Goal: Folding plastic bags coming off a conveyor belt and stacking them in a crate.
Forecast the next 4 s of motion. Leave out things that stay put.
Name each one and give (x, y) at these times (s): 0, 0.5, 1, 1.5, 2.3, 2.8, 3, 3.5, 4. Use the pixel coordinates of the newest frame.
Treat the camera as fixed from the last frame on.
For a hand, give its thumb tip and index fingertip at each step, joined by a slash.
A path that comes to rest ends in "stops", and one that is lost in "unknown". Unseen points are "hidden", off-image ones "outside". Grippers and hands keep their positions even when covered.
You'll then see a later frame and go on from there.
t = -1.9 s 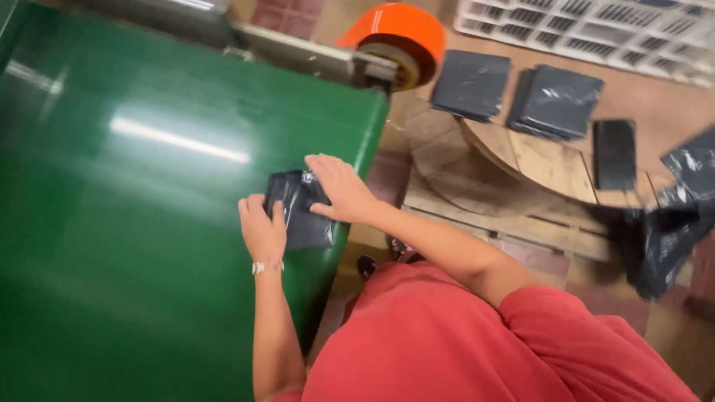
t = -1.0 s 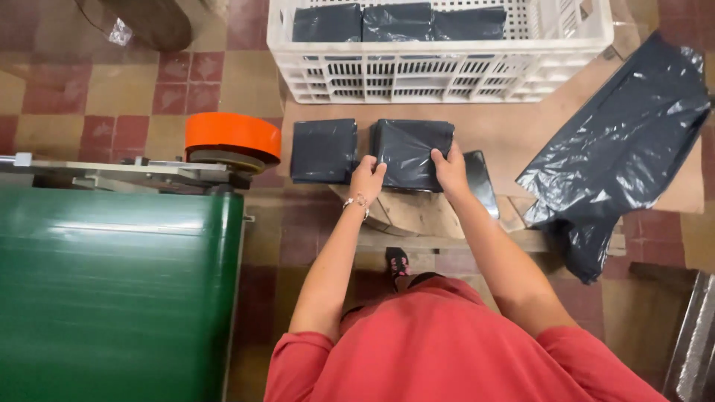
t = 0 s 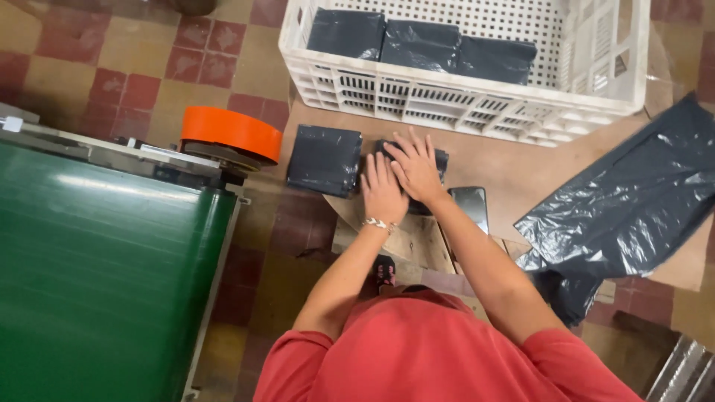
folded black plastic bag bundle: (411, 173) (409, 177) (392, 192) stops
black plastic bag: hidden hidden hidden outside outside outside outside outside (67, 322)
left hand: (407, 187)/(387, 160) (406, 195)/(382, 167) (252, 368)/(231, 352) outside outside outside/(136, 398) (150, 397)/(125, 396) outside outside
right hand: (391, 164)/(384, 144) (386, 160)/(381, 142) (275, 289)/(269, 281) outside/(119, 400) (123, 277)/(120, 252) (175, 277)/(191, 264) (140, 273)/(153, 253) (99, 327)/(85, 317) (30, 263)/(35, 247)

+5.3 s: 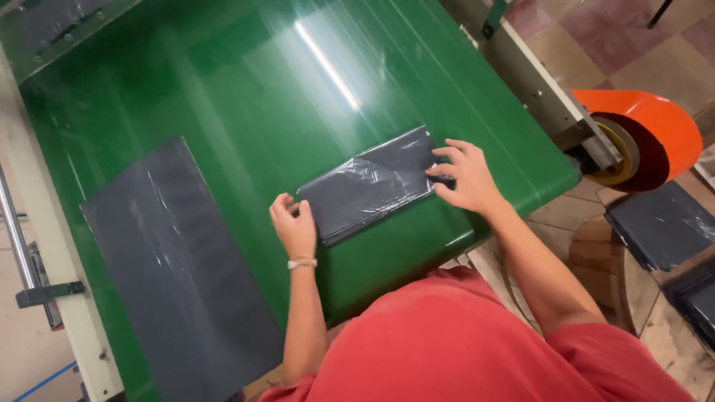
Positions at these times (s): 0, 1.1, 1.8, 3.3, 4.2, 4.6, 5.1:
black plastic bag: (369, 185) (390, 204) (392, 188) stops
black plastic bag: (181, 274) (181, 274) (181, 274) (187, 220) (198, 209) (189, 236) (179, 240)
left hand: (305, 204)/(287, 195) (387, 220)/(384, 219) (356, 198)/(348, 200) (47, 265)/(111, 259) (114, 239)/(108, 240) (48, 255)/(108, 234) (121, 249)/(99, 242)
right hand: (435, 185)/(431, 175) (387, 253)/(370, 239) (444, 210)/(442, 206) (147, 179)/(142, 168) (179, 163)/(182, 146) (183, 217)/(161, 214) (100, 277)/(112, 258)

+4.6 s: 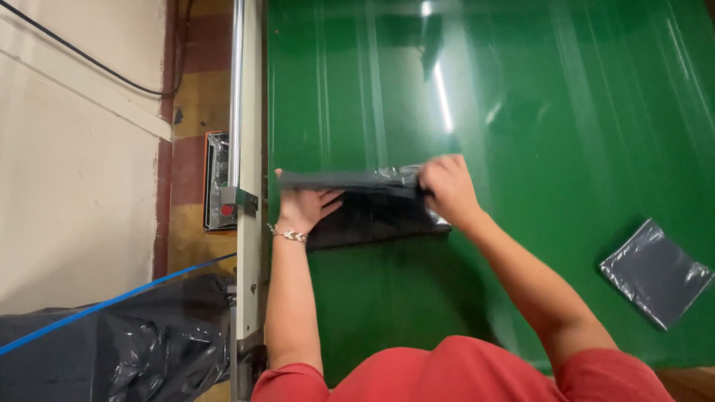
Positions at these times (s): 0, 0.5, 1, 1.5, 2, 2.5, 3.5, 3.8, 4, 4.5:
black plastic bag: (366, 203) (375, 211) (368, 215) (382, 224) (401, 239) (407, 243) (679, 273) (677, 275) (705, 294) outside
left hand: (277, 167)/(328, 171) (345, 195)/(336, 179) (363, 228)/(335, 191) (350, 274)/(342, 275) (368, 234)/(360, 238) (384, 226)/(371, 225) (657, 245)/(634, 242) (660, 249)/(634, 226) (677, 260)/(676, 247) outside
right hand: (426, 195)/(427, 185) (394, 233)/(394, 214) (388, 216)/(406, 175) (359, 277)/(346, 251) (412, 249)/(404, 245) (413, 245)/(410, 240) (692, 296)/outside (702, 303)/outside (714, 309)/outside outside

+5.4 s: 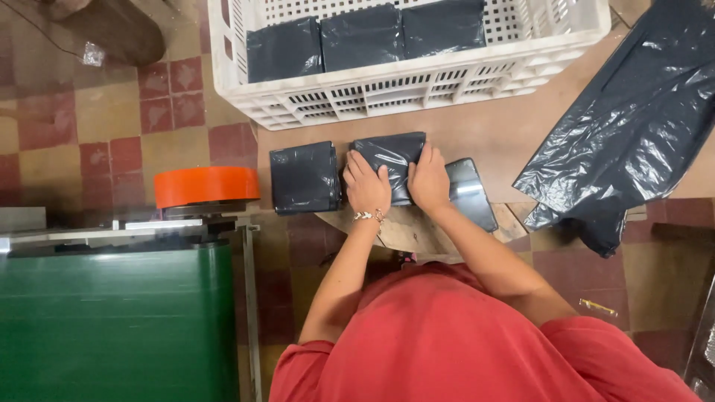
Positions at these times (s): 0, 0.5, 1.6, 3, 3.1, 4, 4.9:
stack of folded black bags: (391, 170) (388, 176) outside (229, 45) (229, 45) hidden hidden
black plastic bag: (391, 164) (388, 171) outside (225, 45) (225, 45) hidden hidden
black plastic bag: hidden hidden hidden hidden hidden outside (86, 396)
left hand: (383, 169)/(353, 152) (388, 145)/(357, 153) (327, 72)/(318, 80) (313, 231)/(312, 196) (313, 278)/(305, 255) outside outside
right hand: (413, 165)/(427, 142) (413, 161)/(424, 146) outside (258, 104)/(230, 60) (266, 184)/(234, 151) (180, 379)/(168, 352) (192, 312)/(195, 302)

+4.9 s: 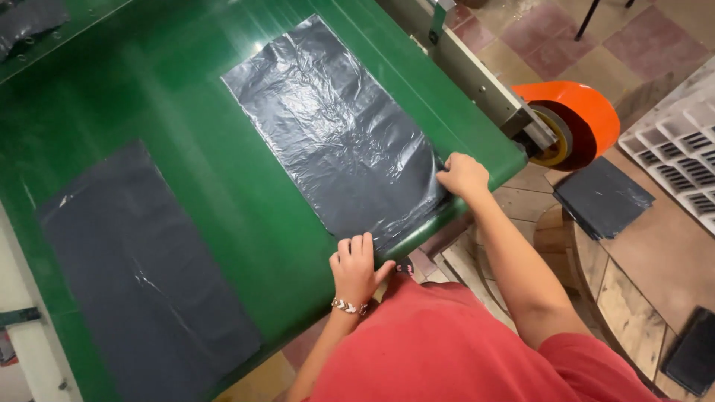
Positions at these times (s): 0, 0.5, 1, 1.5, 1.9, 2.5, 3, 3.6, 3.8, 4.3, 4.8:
black plastic bag: (338, 136) (344, 130) (340, 129) (327, 124) (326, 124) (326, 127) (331, 133) (335, 145) (339, 136) (371, 144) (374, 138)
left hand: (393, 261)/(367, 236) (392, 246)/(365, 226) (340, 233)/(348, 232) (257, 111)/(256, 121) (259, 104)/(246, 101) (243, 110)/(292, 107) (278, 162)/(252, 150) (333, 187)/(297, 159) (319, 184)/(314, 189) (317, 124)/(340, 146) (346, 145)/(325, 137)
right hand: (441, 176)/(447, 173) (445, 151)/(437, 127) (470, 173)/(443, 155) (367, 56)/(364, 48) (333, 59)/(335, 36) (348, 79)/(342, 66) (380, 124)/(375, 114) (357, 117)/(361, 82) (335, 173)/(315, 139) (384, 171)/(379, 178) (417, 141)/(414, 140)

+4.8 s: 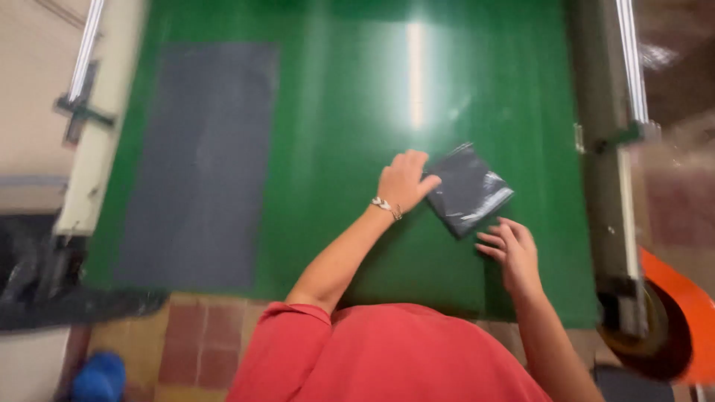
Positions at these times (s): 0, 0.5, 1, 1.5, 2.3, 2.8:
black plastic bag: (201, 165) (228, 158) (247, 155) (252, 129) (271, 122) (273, 125)
left hand: (438, 179)/(425, 158) (224, 288)/(196, 250) (166, 263)/(163, 260) (84, 95)/(140, 130) (144, 78)/(138, 81) (180, 70)/(177, 67)
right hand: (504, 225)/(500, 220) (254, 298)/(223, 262) (223, 255)/(216, 247) (208, 121)/(207, 109) (256, 62)/(259, 29) (260, 67)/(268, 50)

